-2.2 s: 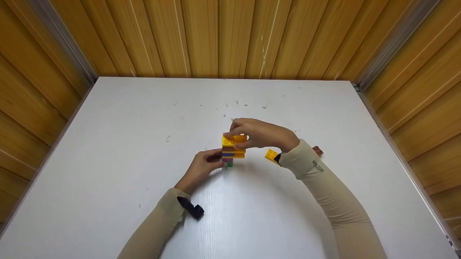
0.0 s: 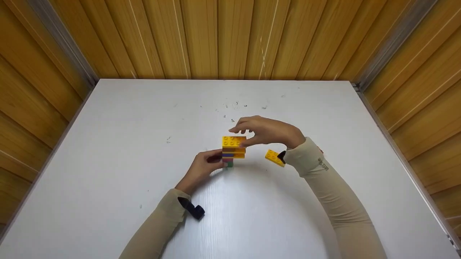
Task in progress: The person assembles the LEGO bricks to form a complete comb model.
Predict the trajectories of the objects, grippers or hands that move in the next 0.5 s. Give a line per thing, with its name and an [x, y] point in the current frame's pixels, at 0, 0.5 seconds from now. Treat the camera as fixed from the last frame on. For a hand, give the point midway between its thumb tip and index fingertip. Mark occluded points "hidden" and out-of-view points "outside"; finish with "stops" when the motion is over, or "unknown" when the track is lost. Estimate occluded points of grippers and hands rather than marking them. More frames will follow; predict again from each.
right hand: [240, 143] [255, 141]

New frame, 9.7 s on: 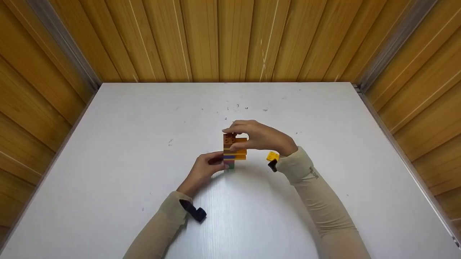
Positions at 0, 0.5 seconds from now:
right hand: [232, 143] [245, 142]

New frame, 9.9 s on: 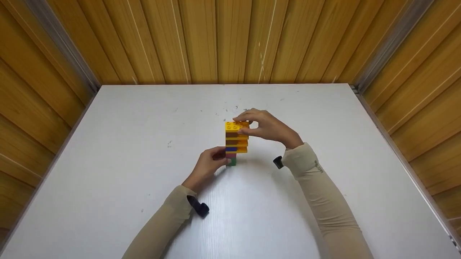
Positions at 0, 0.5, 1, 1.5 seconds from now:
multicolored LEGO comb assembly: [233, 147] [234, 138] [234, 130] [236, 134]
brown square LEGO brick: [231, 135] [233, 122] [232, 111] [233, 117]
yellow 2x4 LEGO plate: [237, 127] [238, 115] [236, 106] [237, 113]
left hand: [234, 156] [235, 149] [235, 140] [237, 142]
right hand: [240, 129] [247, 119] [247, 124] [248, 130]

